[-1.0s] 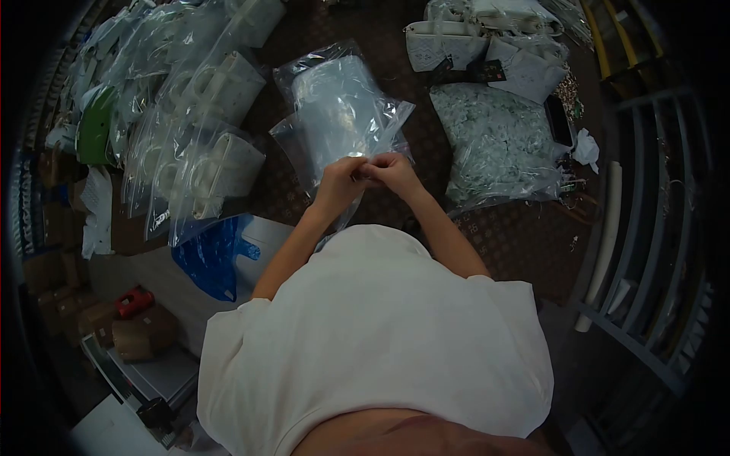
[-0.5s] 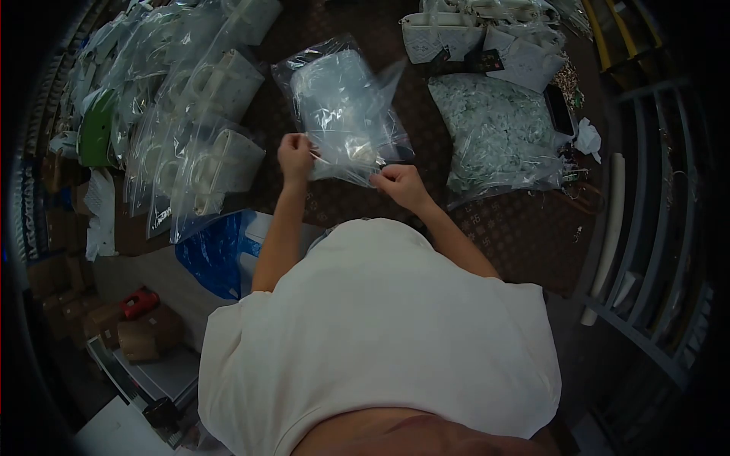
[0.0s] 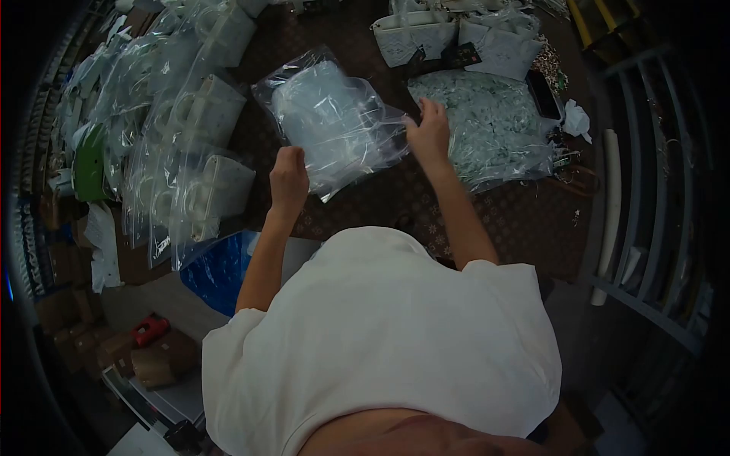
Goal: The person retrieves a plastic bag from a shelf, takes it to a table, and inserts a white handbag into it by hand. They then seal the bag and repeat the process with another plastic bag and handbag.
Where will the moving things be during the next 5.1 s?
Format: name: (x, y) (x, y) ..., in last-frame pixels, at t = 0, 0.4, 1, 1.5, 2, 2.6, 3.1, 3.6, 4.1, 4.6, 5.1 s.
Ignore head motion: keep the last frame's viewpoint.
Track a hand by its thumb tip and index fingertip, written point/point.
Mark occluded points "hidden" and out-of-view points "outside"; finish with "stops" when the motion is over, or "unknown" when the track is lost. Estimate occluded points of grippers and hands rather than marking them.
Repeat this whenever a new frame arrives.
clear plastic bag: (351, 146) (320, 138) (337, 130) (313, 125) (321, 100) (307, 97) (288, 99) (294, 97) (295, 94) (291, 96) (277, 109)
white handbag: (487, 3) (487, 3) outside outside (335, 175) (344, 142) (337, 116) (335, 106) (334, 112) (335, 106) (344, 111)
left hand: (304, 153)/(303, 152) (253, 106)/(257, 108) (288, 118)/(287, 120) (256, 113)/(257, 115) (294, 84)/(288, 89) (307, 118)/(303, 114) (301, 128)/(299, 118) (303, 147)/(300, 144) (292, 132)/(285, 123) (291, 132)/(289, 127) (309, 141)/(307, 138)
right hand: (407, 113)/(415, 98) (370, 182)/(368, 171) (455, 1)/(447, 5) (477, 15)/(470, 34) (386, 197)/(393, 208) (385, 166)/(378, 172) (356, 152)/(352, 157) (353, 142)/(344, 142) (349, 150)/(343, 147) (353, 142)/(346, 140) (348, 154)/(344, 160)

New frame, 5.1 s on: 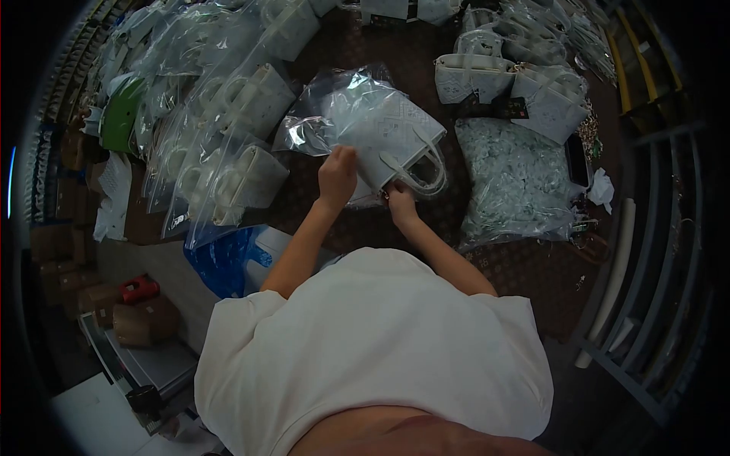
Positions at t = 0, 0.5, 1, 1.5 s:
clear plastic bag: (331, 120) (340, 160) (366, 181) (393, 255)
white handbag: (396, 139) (389, 159) (385, 173) (395, 249)
left hand: (354, 159)/(354, 156) (373, 200)/(369, 198) (351, 130)/(350, 125) (329, 261)/(327, 253)
right hand: (385, 178)/(380, 184) (392, 196)/(383, 196) (419, 203)/(422, 200) (466, 240)/(462, 234)

